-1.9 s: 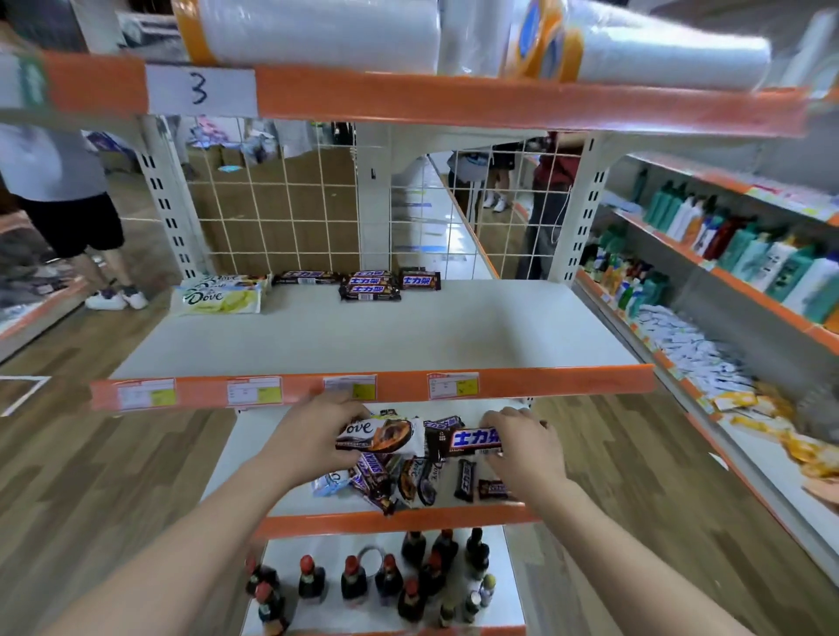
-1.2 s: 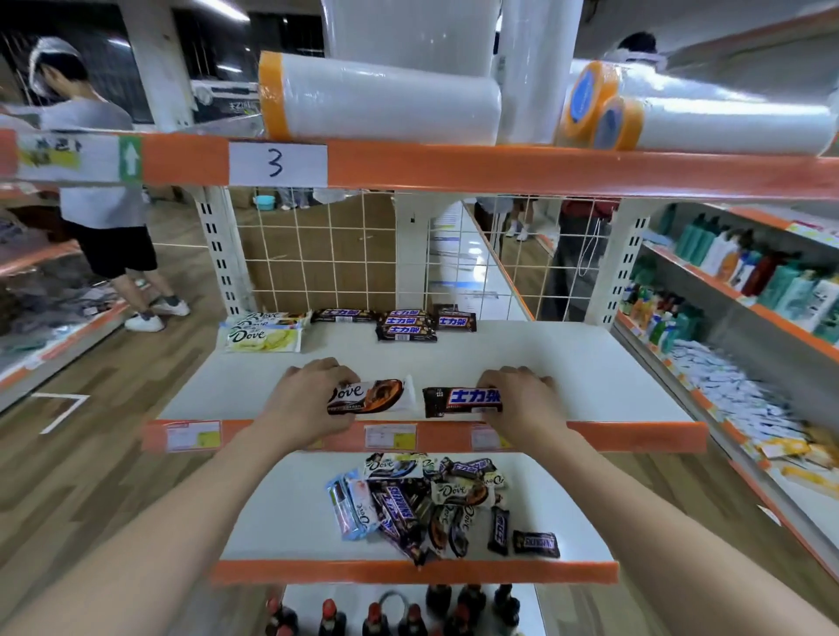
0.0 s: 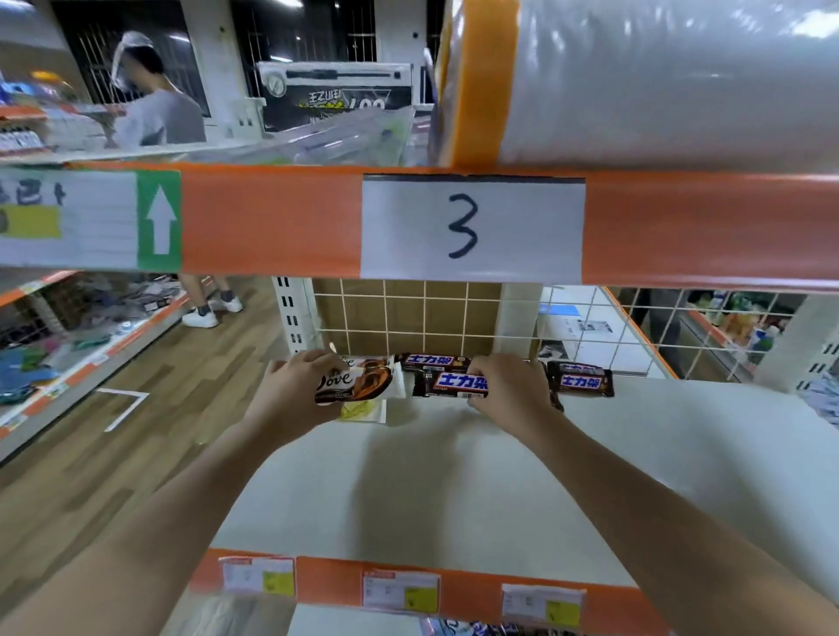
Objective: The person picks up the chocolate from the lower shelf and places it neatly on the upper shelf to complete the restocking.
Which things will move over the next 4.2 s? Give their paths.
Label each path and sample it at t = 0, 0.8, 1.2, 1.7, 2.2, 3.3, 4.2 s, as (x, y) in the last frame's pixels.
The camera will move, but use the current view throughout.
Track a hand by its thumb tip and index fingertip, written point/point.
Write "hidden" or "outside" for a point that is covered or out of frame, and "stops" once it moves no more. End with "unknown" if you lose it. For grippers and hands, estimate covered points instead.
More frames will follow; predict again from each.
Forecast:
white and brown Dove chocolate bar: (354, 380) (333, 370) (333, 379) (333, 394) (334, 411) hidden (329, 407)
long Snickers bar: (459, 383) (433, 366) stops
left hand: (341, 403)/(346, 366) (318, 391)/(325, 355) (320, 396)/(325, 362) (315, 409)/(325, 374) (322, 421)/(328, 388) (387, 450)/(390, 409) (604, 602)/(606, 549)
right hand: (471, 390)/(470, 369) (433, 374)/(439, 352) (423, 373)/(431, 349) (421, 376)/(425, 354) (446, 376)/(451, 358) (553, 436)/(557, 415) (808, 620)/(782, 573)

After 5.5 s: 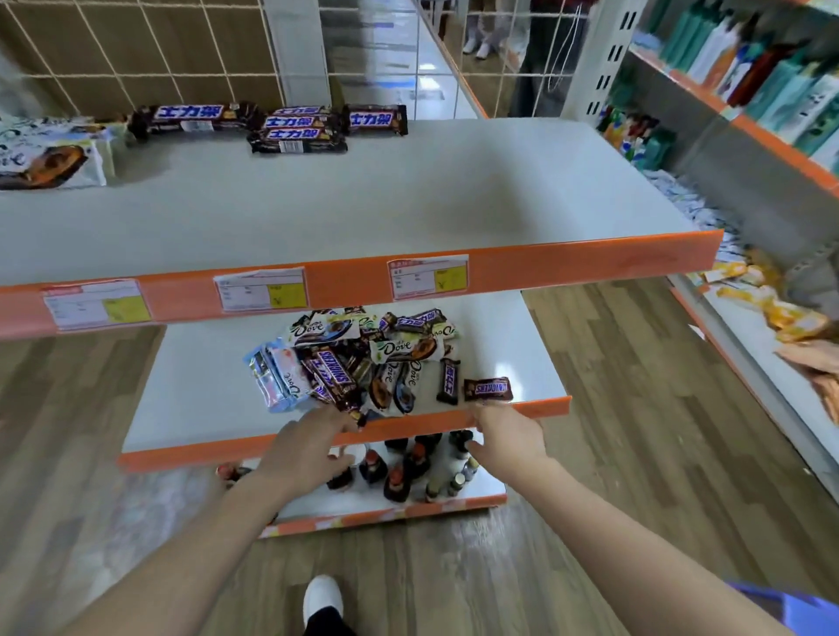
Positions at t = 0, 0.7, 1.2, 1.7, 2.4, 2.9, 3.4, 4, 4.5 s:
small Snickers bar: (488, 388) (488, 388) (479, 383) (477, 389) (474, 394) (475, 386) (480, 387) (471, 398) (440, 440)
small Snickers bar: (448, 380) (448, 380) (448, 380) (448, 380) (449, 379) (441, 379) (444, 386) (427, 399) (385, 432)
left hand: (357, 451)/(360, 424) (387, 406)/(382, 400) (433, 401)/(429, 390) (410, 410)/(408, 402) (444, 406)/(459, 386) (446, 388)/(433, 362) (447, 385)/(442, 368) (423, 412)/(417, 392) (375, 454)/(371, 430)
right hand: (473, 429)/(464, 412) (489, 391)/(476, 368) (489, 397)/(485, 383) (471, 396)/(477, 372) (472, 367)/(484, 370) (476, 391)/(471, 370) (475, 389)/(476, 373) (473, 400)/(470, 382) (441, 444)/(437, 417)

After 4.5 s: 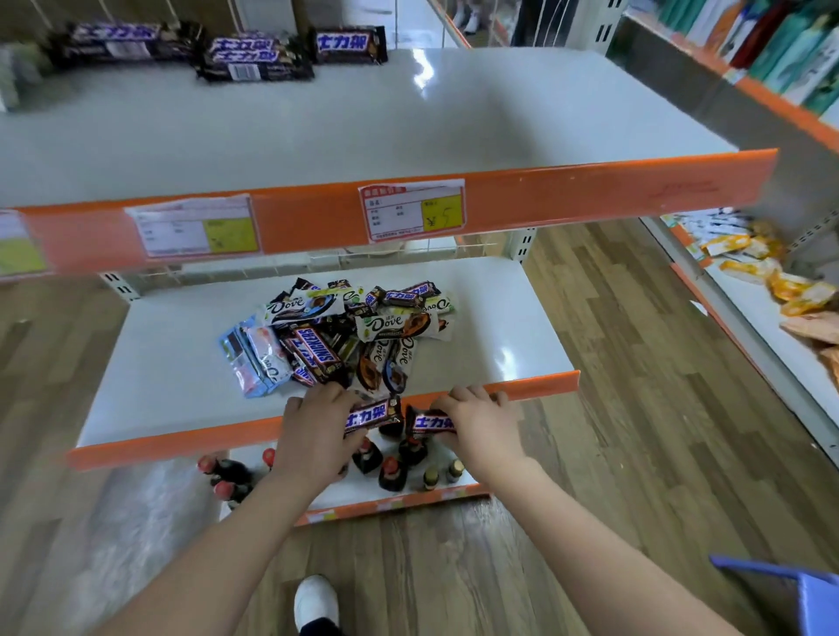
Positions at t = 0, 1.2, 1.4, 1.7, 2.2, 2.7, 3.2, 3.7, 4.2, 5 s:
small Snickers bar: (434, 422) (467, 279) (465, 222) (430, 160) (364, 86) (349, 55) (347, 59) (342, 50) (350, 41) (350, 41)
small Snickers bar: (371, 416) (304, 237) (277, 182) (240, 119) (213, 47) (219, 16) (239, 28) (243, 28) (345, 37) (350, 56)
left hand: (359, 441)/(354, 413) (271, 293)/(255, 229) (258, 214)/(238, 159) (213, 123)/(203, 71) (193, 40)/outside (205, 10)/outside (227, 27)/(225, 4) (236, 30)/(229, 1) (338, 38)/(331, 11) (345, 51)/(337, 24)
right hand: (435, 427)/(430, 396) (476, 285)/(466, 226) (471, 224)/(463, 165) (438, 145)/(426, 105) (357, 71)/(354, 37) (349, 39)/(340, 11) (338, 42)/(333, 11) (344, 13)/(342, 1) (448, 34)/(434, 28) (444, 42)/(434, 38)

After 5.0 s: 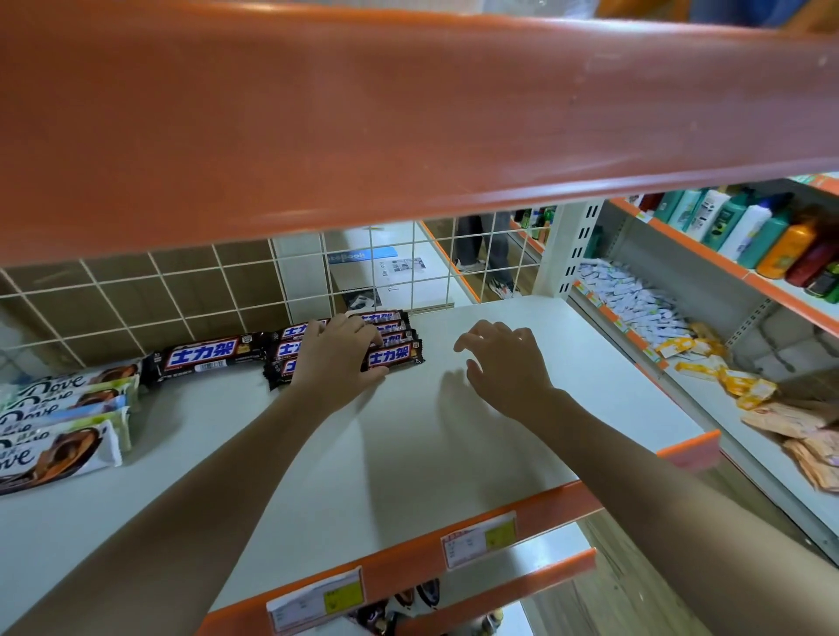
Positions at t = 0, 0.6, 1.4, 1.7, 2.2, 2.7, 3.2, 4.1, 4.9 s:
left hand: (392, 361)/(381, 334) (361, 400)/(345, 367) (305, 627)/(281, 559) outside outside outside outside outside/(318, 621) outside/(303, 621)
right hand: (467, 354)/(456, 342) (466, 394)/(450, 373) (429, 540)/(386, 504) outside/(384, 612) outside outside (421, 634)/(401, 613) (350, 631)/(337, 597) (364, 602)/(364, 562)

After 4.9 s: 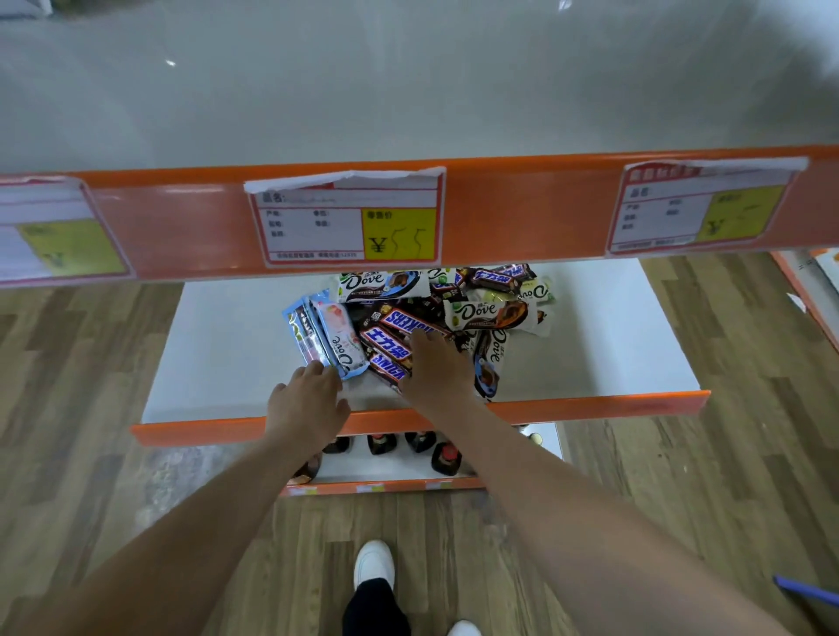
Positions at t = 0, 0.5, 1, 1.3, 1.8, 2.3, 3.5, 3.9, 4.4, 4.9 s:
light blue and pink Dove bar: (340, 334) (340, 334) (342, 323) (384, 345) (384, 349) (397, 360) (351, 396) (303, 395) (222, 390) outside
long Snickers bar: (389, 346) (410, 357) (410, 358) (440, 368) (448, 371) (456, 377) (464, 417) (478, 449) (483, 462) (481, 242)
left hand: (345, 390)/(340, 373) (363, 369)/(346, 332) (349, 351)/(352, 347) (373, 400)/(382, 394) (401, 379)/(370, 360) (381, 379)/(381, 339) (330, 426)/(316, 397) (260, 488)/(247, 432) (101, 514)/(93, 376) unknown
right hand: (409, 371)/(414, 334) (432, 373)/(442, 341) (415, 367)/(429, 340) (449, 372)/(456, 342) (447, 376)/(458, 350) (462, 381)/(466, 349) (494, 416)/(476, 369) (523, 444)/(495, 394) (570, 442)/(491, 358) (566, 233)/(525, 88)

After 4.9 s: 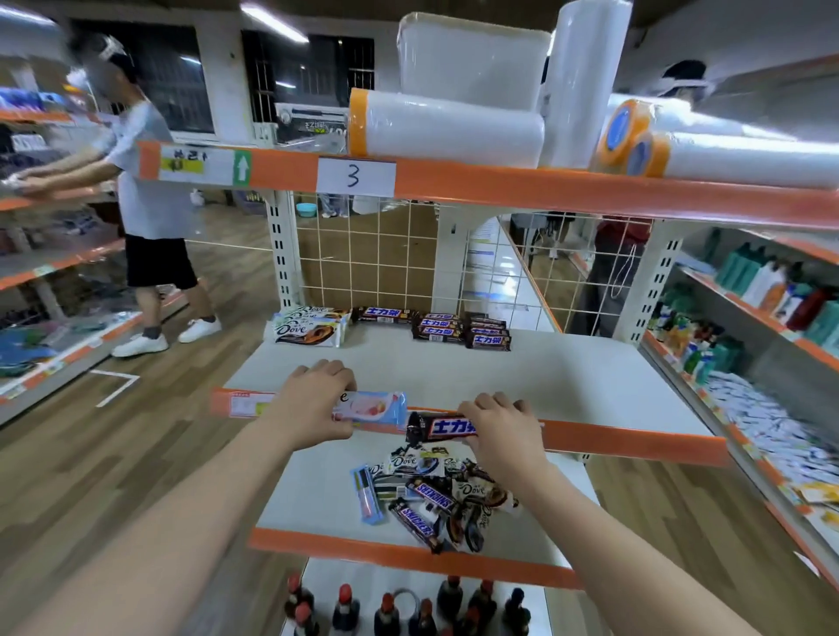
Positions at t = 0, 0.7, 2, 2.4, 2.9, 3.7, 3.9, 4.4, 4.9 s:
light blue and pink Dove bar: (366, 408) (325, 348) (304, 329) stops
long Snickers bar: (448, 428) (408, 360) (377, 325) (373, 321) (378, 315) (375, 323) stops
left hand: (346, 423)/(349, 392) (315, 364)/(317, 341) (306, 341)/(309, 318) (320, 325)/(318, 308) (346, 314)/(346, 300) (348, 315)/(347, 303) (352, 314)/(350, 301) (387, 331)/(384, 316) (448, 379)/(443, 360)
right hand: (464, 428)/(459, 402) (416, 361)/(421, 343) (383, 323)/(384, 309) (378, 319)/(380, 305) (382, 314)/(386, 300) (382, 324)/(382, 307) (387, 320)/(389, 305) (438, 337)/(445, 321) (503, 383)/(508, 366)

